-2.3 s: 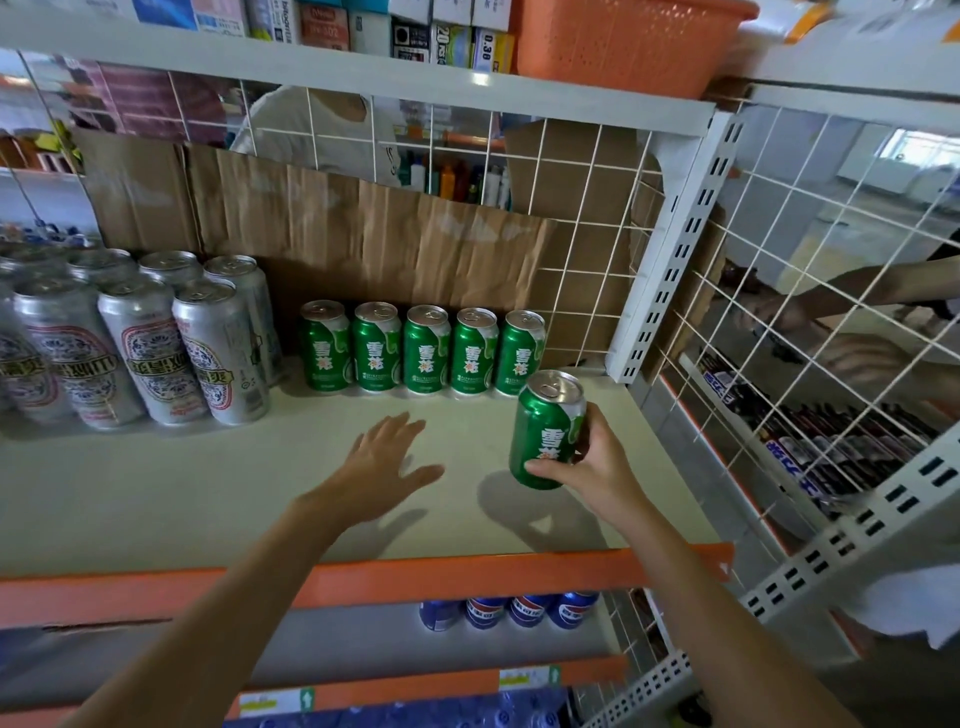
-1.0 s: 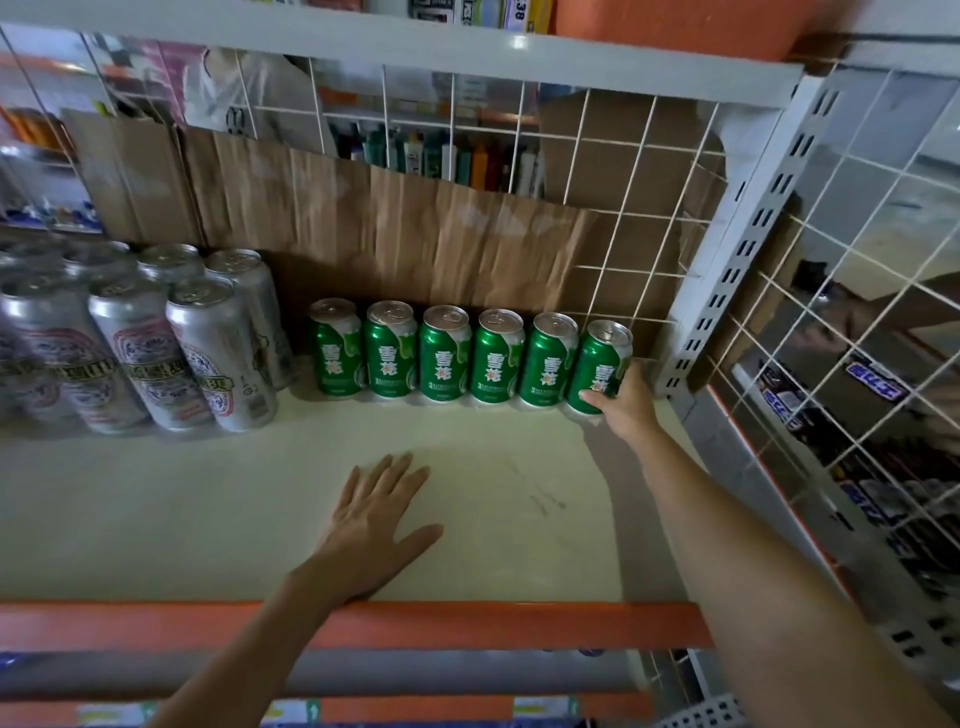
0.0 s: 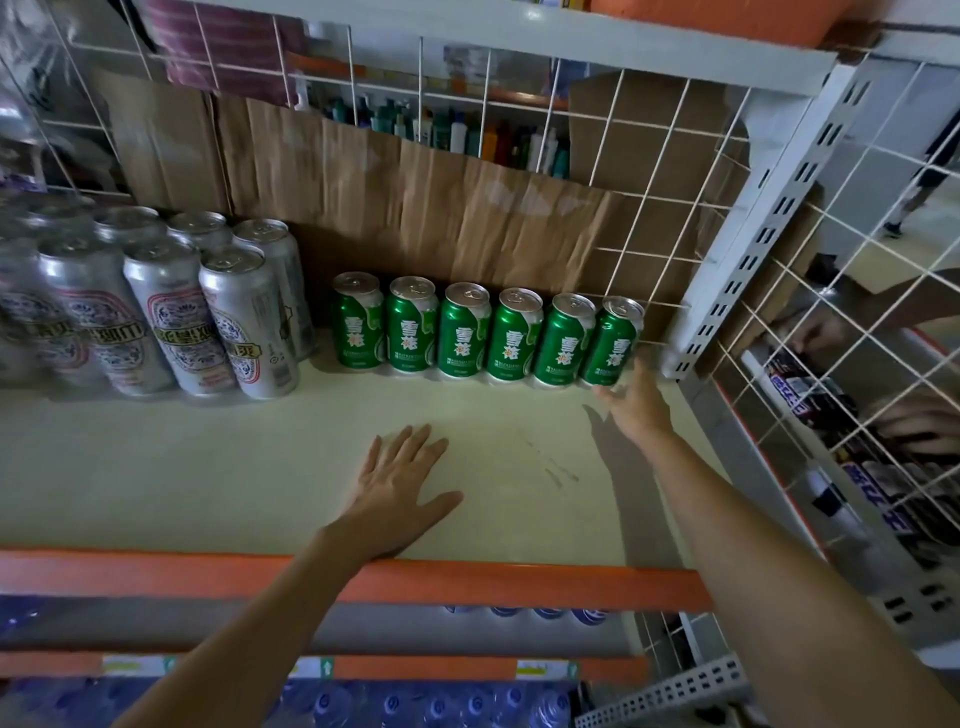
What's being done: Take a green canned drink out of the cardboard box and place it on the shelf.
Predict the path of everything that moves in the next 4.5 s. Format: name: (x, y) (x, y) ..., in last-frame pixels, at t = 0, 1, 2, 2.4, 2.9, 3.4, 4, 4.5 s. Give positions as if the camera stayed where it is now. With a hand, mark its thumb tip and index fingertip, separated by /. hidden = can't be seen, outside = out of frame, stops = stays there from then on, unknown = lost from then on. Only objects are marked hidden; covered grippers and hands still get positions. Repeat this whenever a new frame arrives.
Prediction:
left hand: (462, 493)/(447, 430) (402, 548)/(375, 476) outside outside outside outside outside outside
right hand: (589, 386)/(615, 362) (512, 528)/(541, 475) outside outside outside outside outside outside

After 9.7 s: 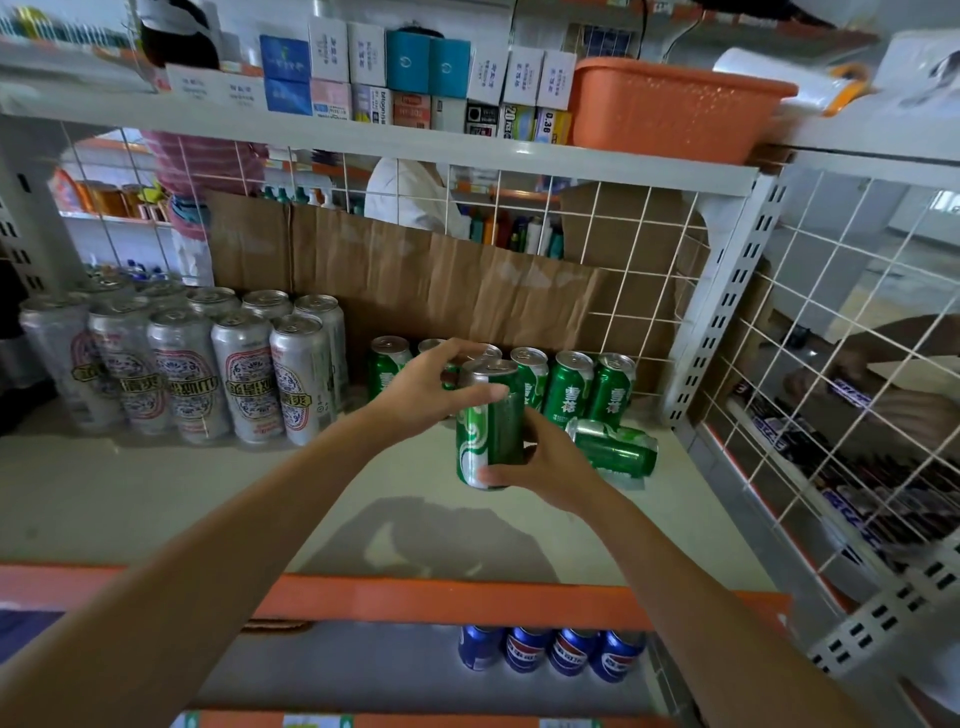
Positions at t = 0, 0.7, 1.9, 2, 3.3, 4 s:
green beer can: (490, 425) (501, 417) (470, 423) (455, 428) (387, 437) (382, 409)
left hand: (505, 388)/(491, 351) (506, 381)/(502, 331) (487, 382)/(473, 366) (471, 389)/(462, 372) (394, 443)/(397, 376) (386, 415)/(392, 356)
right hand: (469, 477)/(486, 413) (491, 476)/(481, 428) (438, 483)/(483, 425) (450, 497)/(491, 424) (496, 522)/(496, 476) (494, 518)/(495, 477)

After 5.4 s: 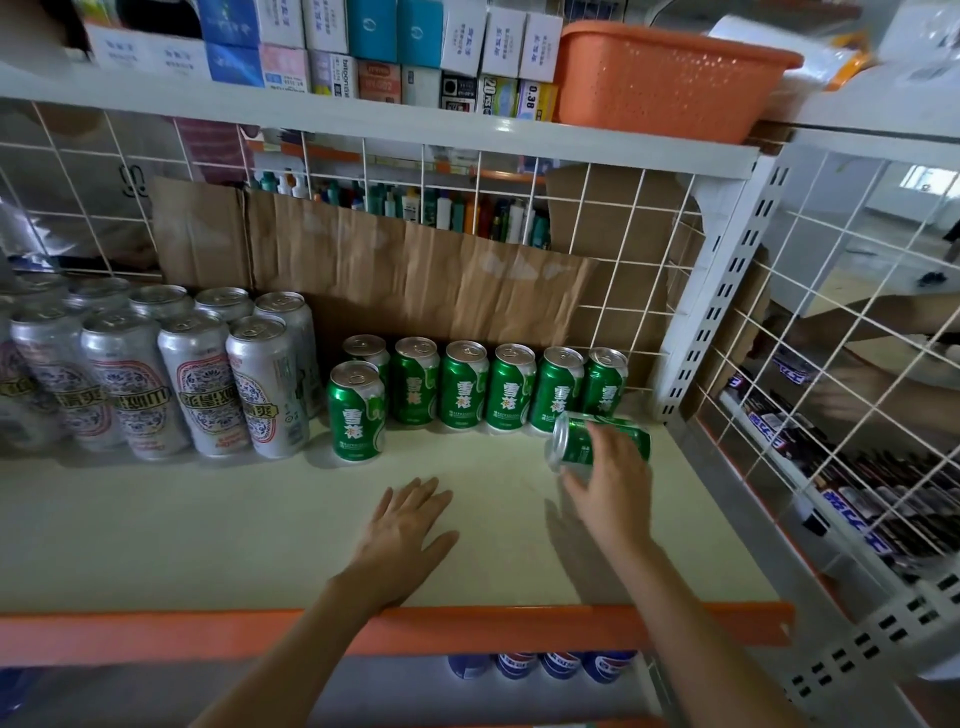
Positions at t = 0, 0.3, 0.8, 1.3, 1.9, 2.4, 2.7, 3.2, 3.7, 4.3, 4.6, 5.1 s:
green beer can: (597, 441) (594, 440) (591, 440) (548, 467) (486, 487) (490, 486) (492, 484) (517, 475) (504, 466) (500, 489) (478, 510) (426, 436)
left hand: (452, 531)/(451, 479) (449, 527)/(451, 478) (446, 527)/(450, 477) (467, 490)/(450, 442) (489, 494)/(471, 442) (477, 477)/(464, 442) (480, 480)/(470, 456) (516, 542)/(504, 471) (519, 525)/(501, 456) (491, 513)/(483, 455) (488, 470)/(491, 446) (441, 415)/(429, 388)
right hand: (562, 469)/(588, 430) (594, 465)/(620, 408) (584, 466)/(605, 417) (535, 494)/(557, 431) (473, 520)/(496, 433) (530, 493)/(550, 410) (532, 465)/(541, 433) (511, 433)/(513, 381) (512, 487)/(516, 417) (495, 510)/(511, 445) (473, 531)/(487, 458) (504, 538)/(520, 468)

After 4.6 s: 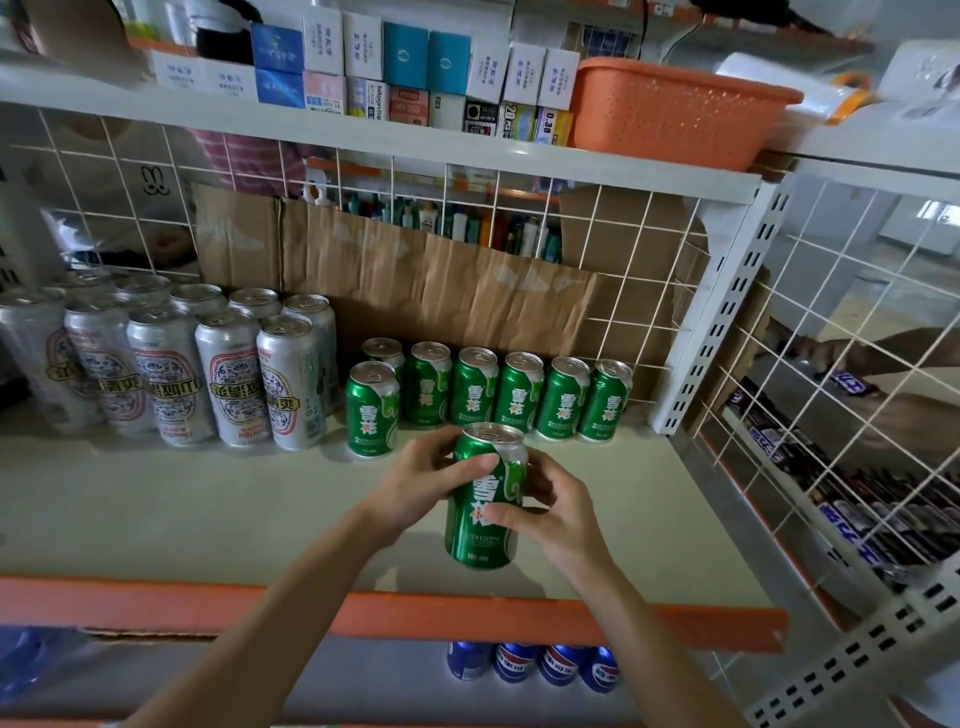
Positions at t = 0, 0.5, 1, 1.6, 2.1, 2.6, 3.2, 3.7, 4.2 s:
green beer can: (486, 495) (440, 429) (431, 430) (430, 432) (429, 433) (429, 426) (428, 413) stops
left hand: (496, 462)/(499, 443) (454, 412)/(443, 388) (434, 427)/(434, 399) (444, 412)/(440, 361) (450, 422)/(459, 382) (445, 421)/(454, 382) (444, 407)/(453, 371) (444, 414)/(455, 357) (431, 505)/(446, 429)
right hand: (480, 518)/(495, 453) (509, 528)/(526, 468) (507, 546)/(520, 491) (513, 551)/(514, 501) (512, 550)/(513, 502) (513, 547)/(513, 502) (518, 547)/(515, 502) (506, 542)/(521, 493) (525, 539)/(550, 488)

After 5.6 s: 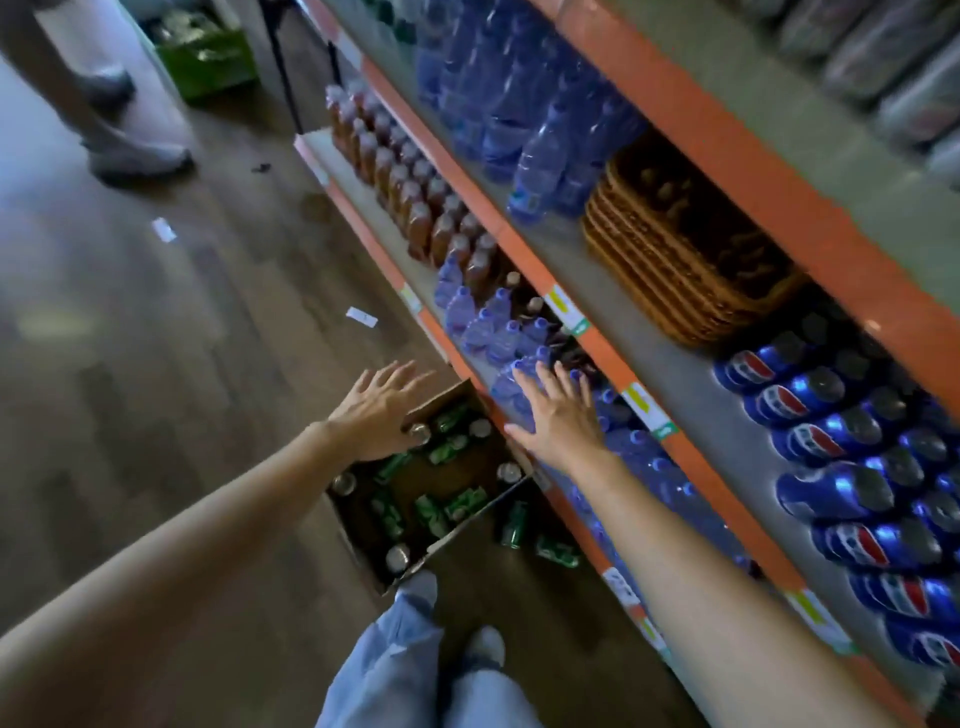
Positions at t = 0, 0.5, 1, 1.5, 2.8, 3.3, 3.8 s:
green beer can: (432, 515) (432, 515) (432, 515) (433, 522) (412, 498) (397, 399) (406, 208)
green beer can: (466, 503) (466, 503) (466, 503) (460, 507) (467, 468) (484, 383) (576, 217)
left hand: (431, 431)/(433, 363) (407, 510)/(402, 465) (433, 518)/(426, 486) (425, 530)/(440, 496) (420, 509)/(407, 475) (406, 414)/(391, 381) (425, 247)/(412, 186)
right hand: (506, 422)/(518, 362) (470, 466)/(468, 427) (457, 498)/(451, 474) (464, 515)/(450, 493) (466, 482)/(459, 454) (484, 403)/(474, 358) (572, 257)/(569, 182)

